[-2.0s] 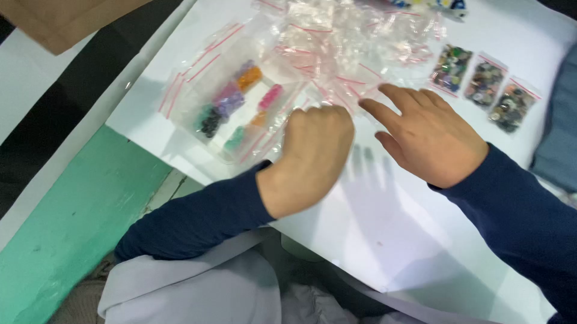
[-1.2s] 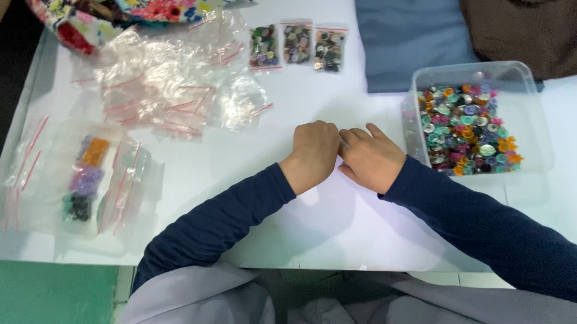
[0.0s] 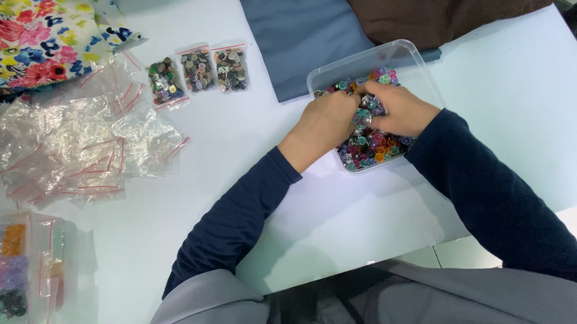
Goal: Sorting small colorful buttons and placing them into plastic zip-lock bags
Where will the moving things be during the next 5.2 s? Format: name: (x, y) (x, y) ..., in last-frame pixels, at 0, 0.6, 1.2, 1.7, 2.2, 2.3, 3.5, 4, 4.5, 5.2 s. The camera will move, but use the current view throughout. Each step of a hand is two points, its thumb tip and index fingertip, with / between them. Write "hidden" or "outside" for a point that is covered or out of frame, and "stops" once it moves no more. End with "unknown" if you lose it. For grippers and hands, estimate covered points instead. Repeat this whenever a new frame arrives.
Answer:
teal translucent button: hidden hidden hidden hidden hidden (258, 162) (270, 154) (262, 153) stops
teal translucent button: hidden hidden hidden hidden (286, 141) (271, 157) (285, 148) hidden hidden (290, 147)
left hand: (347, 123)/(350, 111) (345, 93)/(362, 93) (330, 113)/(338, 121) (337, 106)/(351, 98) (256, 152)/(258, 148) (254, 167)/(257, 164) (267, 159)/(270, 153) (260, 159)/(265, 151) (314, 128)/(314, 108) (342, 122)/(350, 106)
right hand: (366, 119)/(357, 97) (377, 99)/(359, 84) (357, 130)/(359, 110) (360, 110)/(366, 101) (290, 149)/(284, 143) (280, 160)/(269, 154) (291, 150)/(280, 136) (290, 151)/(279, 136) (323, 113)/(315, 100) (359, 137)/(359, 99)

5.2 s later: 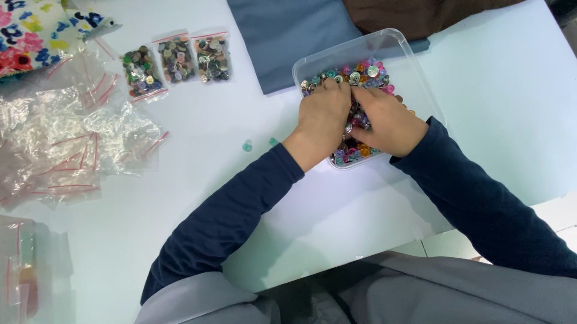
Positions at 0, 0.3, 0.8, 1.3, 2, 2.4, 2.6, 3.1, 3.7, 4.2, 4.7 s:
teal translucent button: hidden hidden hidden hidden hidden (373, 80) (374, 80) (368, 85) (318, 105) (237, 161) (228, 159)
left hand: (330, 115)/(337, 99) (345, 93)/(343, 80) (348, 79)/(352, 69) (350, 80)/(353, 62) (351, 74)/(358, 67) (356, 78)/(374, 66) (353, 100)/(371, 72) (348, 129)/(354, 142) (250, 117)/(258, 100) (215, 168)/(217, 159) (211, 171)/(212, 158)
right hand: (347, 130)/(347, 91) (365, 104)/(354, 76) (377, 82)/(356, 70) (370, 99)/(353, 83) (370, 100)/(358, 87) (378, 83)/(364, 74) (378, 82)/(370, 74) (369, 90)/(360, 84) (318, 114)/(314, 100) (241, 166)/(238, 158) (229, 166)/(228, 153)

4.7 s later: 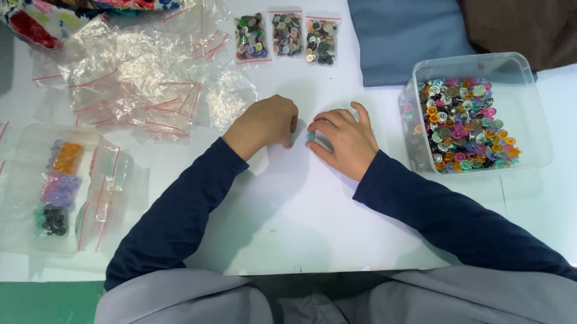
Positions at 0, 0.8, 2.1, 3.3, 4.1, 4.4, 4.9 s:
teal translucent button: hidden (309, 134) hidden (405, 130) stops
teal translucent button: (311, 137) (336, 136) (339, 133) hidden hidden hidden hidden
left hand: (287, 144)/(290, 133) (307, 139)/(309, 131) (310, 136)/(309, 129) (428, 130)/(427, 97) (443, 103)/(440, 102) (443, 85)/(466, 81) (433, 128)/(445, 85)
right hand: (310, 143)/(311, 131) (335, 141)/(333, 132) (342, 137)/(342, 128) (440, 133)/(462, 78) (466, 107)/(452, 90) (493, 86)/(462, 82) (462, 140)/(460, 104)

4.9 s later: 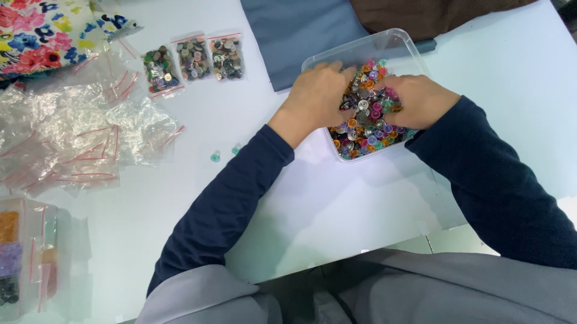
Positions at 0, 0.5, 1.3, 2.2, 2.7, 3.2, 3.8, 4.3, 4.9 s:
teal translucent button: hidden hidden hidden (369, 102) (318, 100) (267, 143) hidden hidden hidden
left hand: (353, 115)/(352, 72) (351, 108)/(350, 79) (354, 111)/(366, 89) (359, 108)/(359, 104) (311, 106)/(318, 95) (262, 146)/(266, 140) (262, 156)/(262, 144) (252, 157)/(261, 137) (256, 148)/(263, 141)
right hand: (385, 119)/(377, 86) (372, 107)/(370, 88) (392, 97)/(365, 79) (372, 98)/(358, 75) (369, 103)/(359, 73) (312, 123)/(305, 123) (294, 148)/(286, 137) (293, 151)/(282, 131) (291, 142)/(282, 136)

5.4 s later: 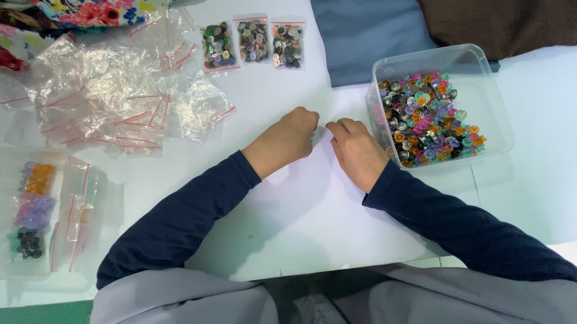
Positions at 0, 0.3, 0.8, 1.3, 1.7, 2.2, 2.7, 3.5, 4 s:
left hand: (302, 142)/(307, 130) (309, 133)/(314, 117) (392, 114)/(403, 79) (392, 119)/(396, 99) (413, 97)/(425, 68) (412, 97)/(443, 67) (415, 113)/(431, 109) (378, 92)/(389, 98) (373, 94)/(398, 81)
right hand: (332, 139)/(327, 125) (332, 149)/(330, 118) (386, 138)/(408, 85) (404, 120)/(401, 93) (436, 84)/(419, 81) (434, 104)/(420, 83) (443, 105)/(426, 80) (410, 111)/(406, 104) (409, 100)/(408, 99)

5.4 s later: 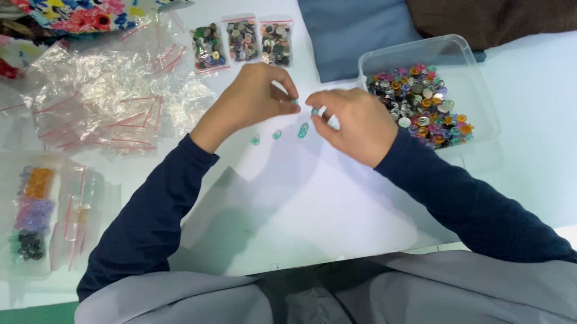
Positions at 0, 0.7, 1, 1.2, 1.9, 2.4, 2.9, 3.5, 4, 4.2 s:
teal translucent button: (294, 102) (266, 138) (256, 151) (257, 146) (260, 147) hidden hidden hidden (254, 143) (254, 143)
teal translucent button: (315, 111) (277, 136) hidden hidden hidden hidden hidden hidden (277, 138) (277, 138)
left hand: (301, 111)/(295, 102) (249, 151)/(256, 139) (251, 159)/(258, 137) (254, 154)/(259, 137) (256, 152)/(256, 134) (256, 148)/(259, 135) (257, 149)/(260, 135) (356, 115)/(361, 79) (379, 134)/(385, 112) (376, 145)/(385, 99)
right hand: (314, 116)/(309, 107) (280, 145)/(276, 130) (286, 146)/(275, 137) (286, 143)/(277, 136) (295, 132)/(287, 112) (304, 136)/(298, 128) (310, 137)/(300, 131) (382, 109)/(377, 78) (388, 155)/(391, 118) (389, 148)/(385, 112)

